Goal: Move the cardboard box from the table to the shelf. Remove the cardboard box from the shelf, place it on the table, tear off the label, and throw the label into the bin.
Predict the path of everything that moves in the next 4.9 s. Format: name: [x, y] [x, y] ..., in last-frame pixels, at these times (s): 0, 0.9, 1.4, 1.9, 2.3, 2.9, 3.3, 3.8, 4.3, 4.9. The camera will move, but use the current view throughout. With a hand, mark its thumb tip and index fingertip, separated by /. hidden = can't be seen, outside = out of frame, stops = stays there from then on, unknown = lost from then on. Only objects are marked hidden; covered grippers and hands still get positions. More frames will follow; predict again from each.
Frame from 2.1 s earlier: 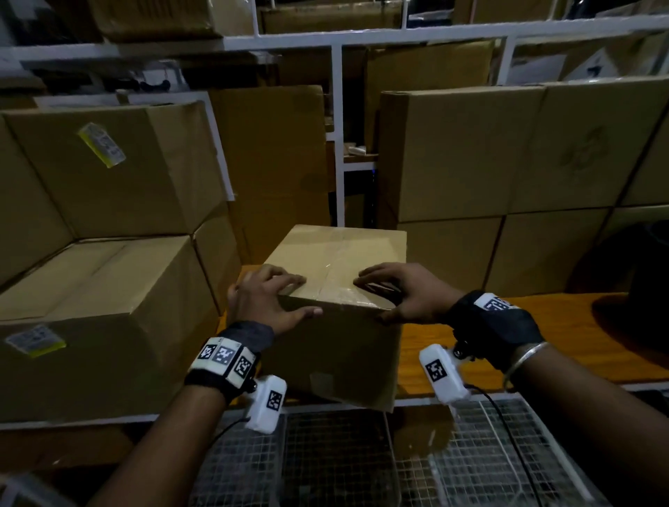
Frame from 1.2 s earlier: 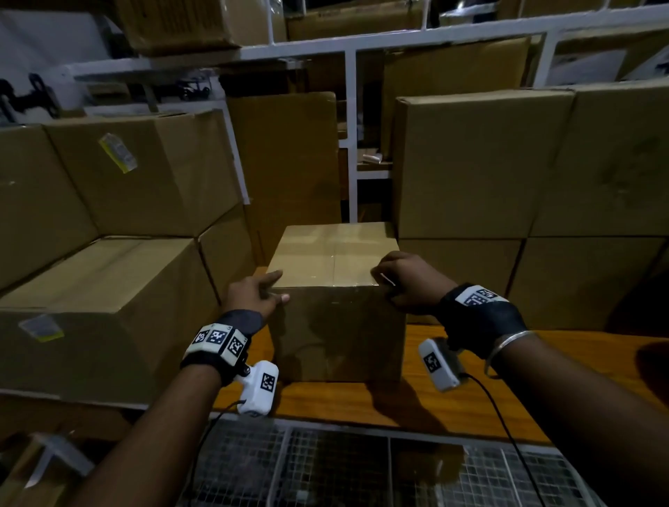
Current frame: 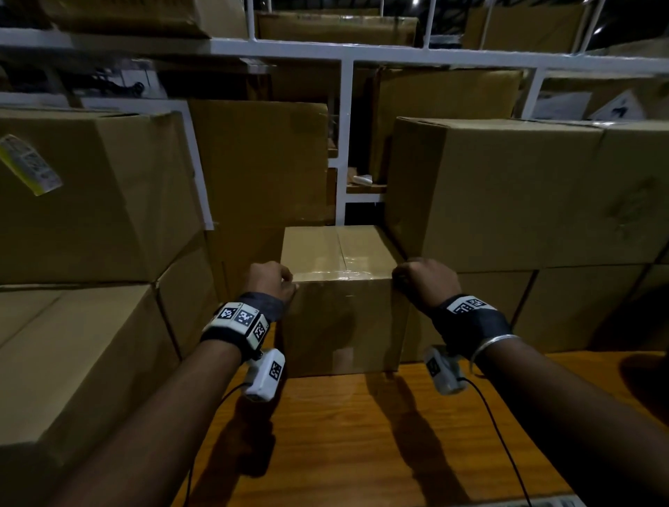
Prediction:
taped cardboard box: [340, 300] [344, 295] [358, 300] [352, 292] stops
taped cardboard box: [68, 382] [68, 382] [68, 382] [68, 382] [68, 382] outside outside outside [359, 460] [398, 408]
white and yellow barcode label: outside outside outside outside outside outside outside outside outside [408, 450]
left hand: [296, 282]/[288, 279] [290, 299]/[290, 266] [312, 292]/[302, 277] [191, 399]/[189, 387] outside outside outside outside outside/[266, 463] [379, 443]/[371, 377]
right hand: [400, 278]/[399, 282] [405, 276]/[406, 284] [398, 281]/[396, 274] [288, 354]/[290, 356] [116, 428]/[126, 394] outside/[42, 378] [11, 476]/[65, 398] outside/[237, 441] [475, 492]/[456, 417] [498, 423]/[487, 389]

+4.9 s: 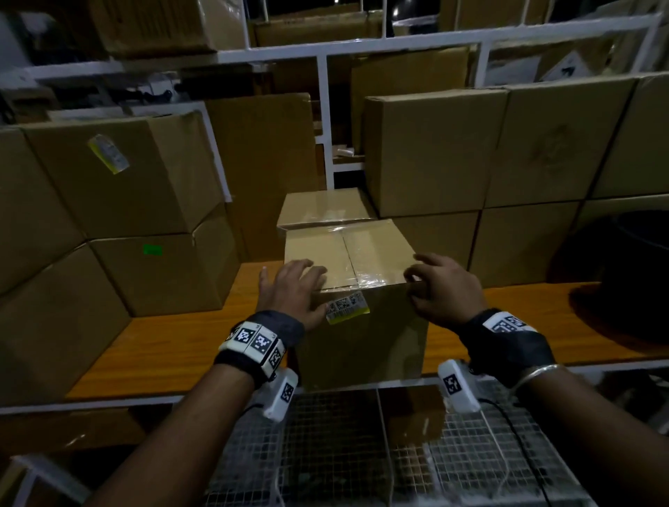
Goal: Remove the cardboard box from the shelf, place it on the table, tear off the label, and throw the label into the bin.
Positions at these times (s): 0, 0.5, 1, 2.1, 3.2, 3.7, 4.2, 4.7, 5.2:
left hand: [329, 304]/[326, 268] [341, 310]/[354, 263] [337, 305]/[354, 261] stops
right hand: [406, 291]/[403, 274] [364, 313]/[373, 275] [369, 305]/[374, 269] [362, 295]/[361, 285] [363, 293]/[361, 284] [362, 295]/[361, 286] [368, 297]/[368, 285] [371, 304]/[375, 309] [365, 303]/[368, 303]

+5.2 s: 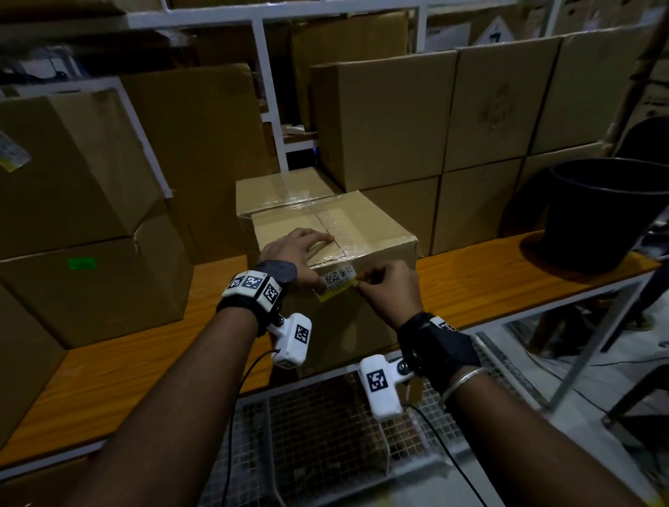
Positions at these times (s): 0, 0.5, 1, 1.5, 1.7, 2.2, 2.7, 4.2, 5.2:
white and yellow barcode label: [337, 282] [334, 281] [335, 282] [335, 284] [335, 284] [334, 285] [333, 285] [370, 274] [369, 248]
left hand: [324, 289]/[332, 239] [324, 290]/[331, 238] [325, 289]/[332, 238] [324, 290]/[333, 238] [324, 290]/[334, 239] [318, 287]/[334, 236] [318, 288]/[338, 246] [327, 256]/[327, 237] [359, 246]/[350, 218]
right hand: [354, 280]/[358, 279] [353, 274]/[352, 269] [354, 280]/[351, 272] [356, 279]/[350, 271] [353, 282]/[350, 270] [353, 280]/[354, 280] [347, 285]/[351, 276] [370, 269]/[374, 258] [368, 251]/[372, 217]

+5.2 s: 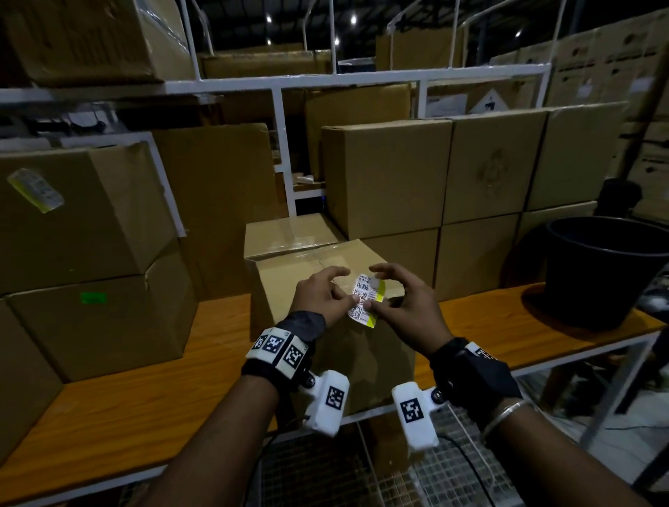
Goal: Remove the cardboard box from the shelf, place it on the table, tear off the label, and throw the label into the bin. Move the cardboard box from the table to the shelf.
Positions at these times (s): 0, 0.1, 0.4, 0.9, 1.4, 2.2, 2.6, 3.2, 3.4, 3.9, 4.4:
white and yellow barcode label: [367, 300] [365, 298] [361, 293] [367, 289] [411, 267] [555, 227] hidden hidden hidden hidden hidden
left hand: [357, 298]/[350, 269] [356, 298]/[348, 269] [354, 292]/[340, 265] [364, 294]/[349, 247] [404, 265]/[394, 232] [539, 237]/[532, 233] [552, 240]/[543, 237] [539, 241]/[534, 239] [515, 239]/[509, 237] [414, 240]/[410, 237] [352, 308]/[341, 273]
right hand: [365, 303]/[370, 270] [363, 299]/[372, 271] [366, 298]/[382, 271] [376, 291]/[378, 281] [425, 268]/[425, 260] [560, 220]/[562, 217] [594, 227]/[594, 220] [588, 224]/[585, 219] [545, 223]/[551, 218] [420, 250]/[416, 248] [354, 306]/[350, 290]

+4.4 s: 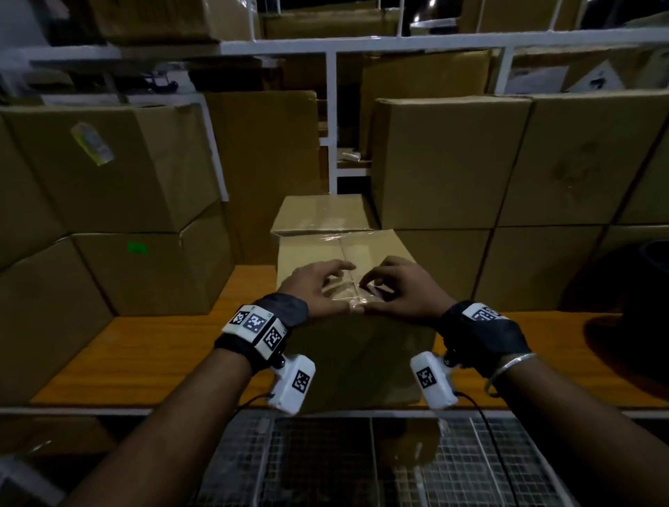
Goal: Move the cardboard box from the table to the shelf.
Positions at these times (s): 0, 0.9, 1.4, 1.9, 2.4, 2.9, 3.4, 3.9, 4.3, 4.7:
taped cardboard box: [353, 317] [352, 316] [347, 314] [351, 322] [355, 320] [347, 329] [341, 330] [332, 340] [340, 339] [354, 333]
left hand: [357, 307]/[355, 266] [354, 340]/[357, 274] [358, 341]/[356, 275] [357, 305]/[347, 281] [294, 310]/[302, 284] [301, 361]/[298, 303] [251, 353]/[270, 311] [286, 348]/[274, 316] [296, 347]/[275, 308] [326, 347]/[303, 314]
right hand: [357, 306]/[362, 287] [364, 323]/[362, 287] [375, 332]/[360, 286] [388, 321]/[368, 292] [365, 314]/[365, 293] [353, 333]/[334, 308] [320, 409]/[318, 340] [335, 382]/[327, 326] [396, 358]/[372, 318] [423, 331]/[403, 304]

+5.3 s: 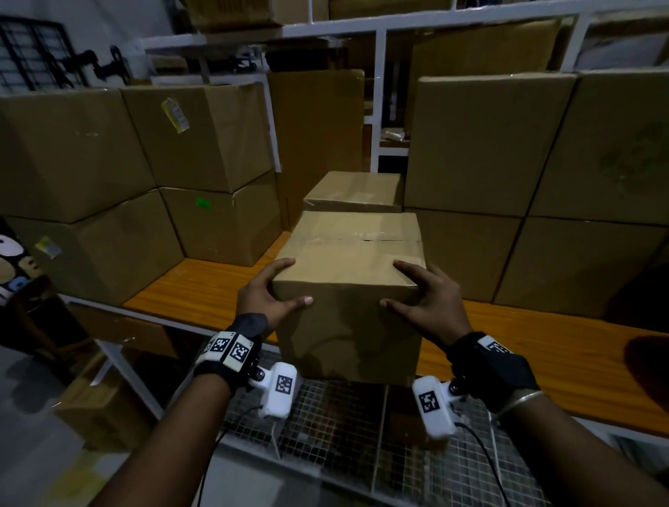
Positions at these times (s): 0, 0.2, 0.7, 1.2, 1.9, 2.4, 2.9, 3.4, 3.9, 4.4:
taped cardboard box: [351, 293] [335, 281] [300, 190] [299, 136] [335, 143] [346, 142] stops
left hand: [310, 299]/[295, 258] [293, 281]/[275, 238] [247, 157]/[225, 108] [258, 99]/[246, 55] [296, 110]/[289, 78] [310, 156]/[297, 136] [313, 168]/[306, 182] [313, 169]/[309, 185] [313, 173]/[304, 170] [302, 155]/[290, 120]
right hand: [382, 302]/[395, 261] [373, 280]/[386, 238] [346, 148]/[364, 106] [328, 86]/[354, 57] [364, 104]/[380, 77] [377, 116]/[396, 77] [382, 117]/[402, 74] [388, 130]/[402, 69] [391, 147]/[400, 68] [396, 164]/[388, 100]

